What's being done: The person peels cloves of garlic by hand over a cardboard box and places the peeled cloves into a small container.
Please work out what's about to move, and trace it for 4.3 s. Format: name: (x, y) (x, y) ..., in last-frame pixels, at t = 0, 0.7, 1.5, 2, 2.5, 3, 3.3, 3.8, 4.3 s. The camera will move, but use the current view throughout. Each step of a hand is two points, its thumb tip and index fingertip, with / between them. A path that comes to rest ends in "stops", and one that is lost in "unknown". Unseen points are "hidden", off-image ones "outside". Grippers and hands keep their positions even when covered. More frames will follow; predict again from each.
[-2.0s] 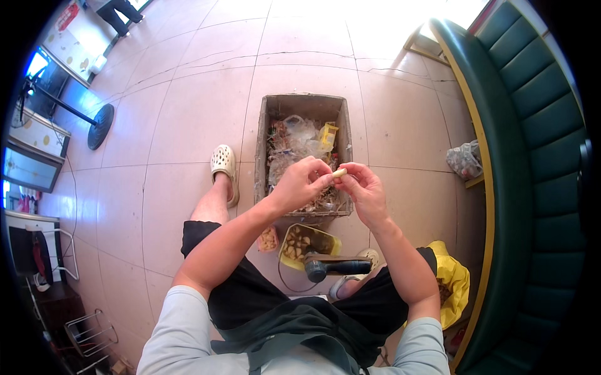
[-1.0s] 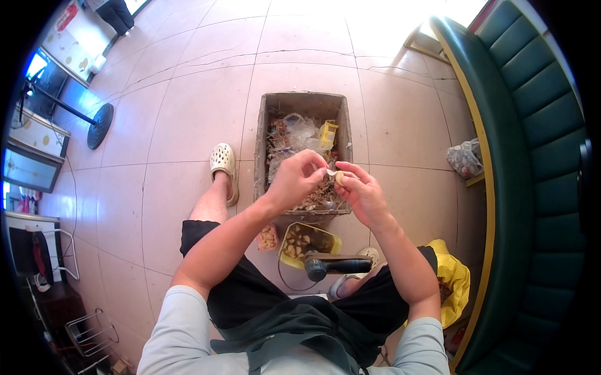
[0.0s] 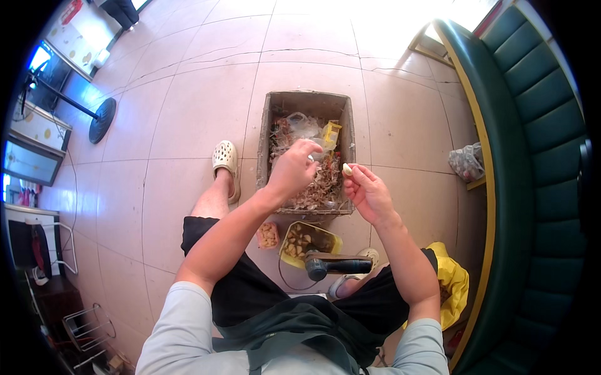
garlic clove: (347, 170) (335, 183) hidden hidden hidden hidden hidden hidden hidden
left hand: (318, 163)/(320, 154) (328, 177)/(328, 179) (311, 178)/(312, 174) (313, 178)/(322, 168) (314, 181)/(323, 168) (314, 187)/(318, 182) (313, 189)/(318, 184) stops
right hand: (356, 169)/(348, 166) (344, 181)/(338, 179) (293, 229)/(290, 219) (308, 248)/(305, 246) (303, 255)/(304, 249) (304, 257)/(297, 255) (304, 257)/(297, 257) (303, 258)/(294, 256) (298, 258)/(294, 253)

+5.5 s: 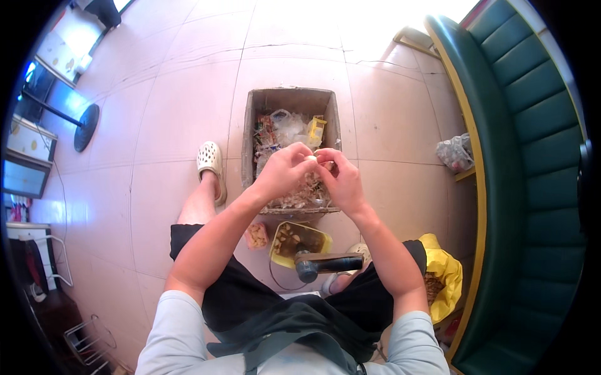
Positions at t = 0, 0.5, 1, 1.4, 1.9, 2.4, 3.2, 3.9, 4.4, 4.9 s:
garlic clove: (311, 159) (319, 154) (319, 158) (319, 166) (317, 166) (327, 165) hidden hidden hidden hidden
handful of unpeeled garlic cloves: (330, 167) (339, 166) (341, 169) (330, 175) (338, 175) hidden hidden (334, 181) (319, 181) (310, 180)
left hand: (315, 163)/(311, 159) (307, 153)/(315, 148) (303, 148)/(306, 156) (312, 155)/(312, 161) (311, 156)/(316, 161) (307, 149)/(308, 146) (304, 166)/(295, 165) (303, 169)/(311, 157) (322, 191)/(317, 170) (311, 174)/(311, 166)
right hand: (319, 166)/(320, 155) (324, 161)/(325, 155) (322, 164)/(326, 155) (314, 173)/(325, 158) (319, 168)/(329, 159) (330, 164)/(333, 160) (272, 232)/(272, 223) (317, 182)/(321, 154) (318, 171)/(320, 158) (328, 171)/(323, 155)

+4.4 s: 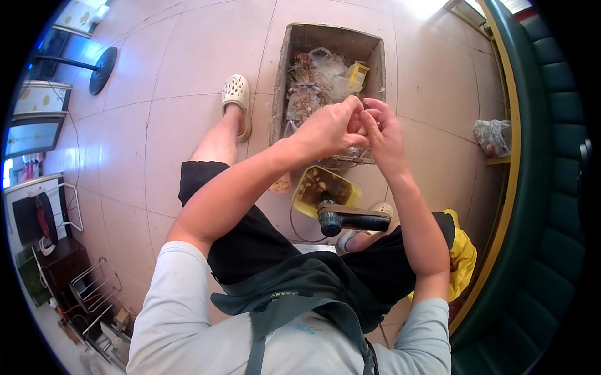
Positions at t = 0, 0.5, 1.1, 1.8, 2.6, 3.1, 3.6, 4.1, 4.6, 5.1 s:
garlic clove: hidden hidden (372, 113) (372, 117) (362, 125) (363, 126) (371, 123) (370, 126) (370, 126) (384, 112)
handful of unpeeled garlic cloves: (361, 127) (352, 123) (338, 117) (341, 120) hidden hidden hidden hidden hidden hidden
left hand: (364, 138)/(361, 113) (355, 117)/(356, 108) (360, 118)/(364, 108) (363, 121)/(363, 114) (356, 131)/(356, 125) (356, 131)/(355, 125) (366, 123)/(365, 124) (363, 122)/(362, 118) (363, 124)/(362, 121) (359, 135)/(361, 131)
right hand: (361, 115)/(364, 102) (374, 117)/(370, 98) (372, 122)/(370, 110) (372, 128)/(369, 115) (364, 135)/(369, 126) (367, 133)/(373, 125) (368, 131)/(370, 119) (365, 136)/(372, 126) (366, 136)/(372, 125) (390, 115)/(385, 112)

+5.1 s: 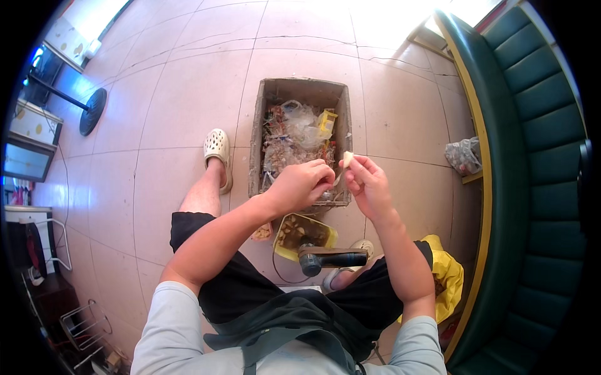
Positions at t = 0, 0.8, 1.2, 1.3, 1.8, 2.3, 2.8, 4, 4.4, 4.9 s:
garlic clove: (347, 158) (335, 171) (335, 171) (336, 172) (340, 169) (342, 165) (335, 171) (332, 180) (340, 170) (337, 172)
left hand: (326, 182)/(327, 179) (327, 173)/(328, 170) (327, 175)/(330, 169) (327, 176)/(331, 171) (327, 178)/(332, 172) (332, 180)/(335, 166) (326, 174)/(328, 168) (327, 173)/(324, 171) (323, 168)/(322, 165) (323, 166)/(332, 151)
right hand: (353, 160)/(349, 158) (343, 169)/(336, 169) (343, 170)/(334, 167) (344, 171)/(335, 169) (350, 164)/(345, 159) (350, 164)/(345, 159) (342, 171)/(338, 170) (338, 176)/(331, 172) (347, 168)/(342, 165) (346, 169)/(340, 165)

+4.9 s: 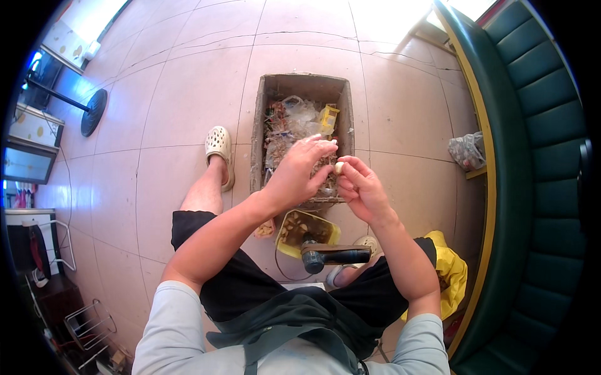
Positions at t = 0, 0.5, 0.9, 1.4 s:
left hand: (324, 162)/(333, 147) (327, 171)/(328, 162) (326, 169)/(327, 163) (332, 176)/(329, 177)
right hand: (348, 165)/(342, 160) (340, 169)/(342, 162) (336, 175)/(340, 164) (338, 178)/(341, 169)

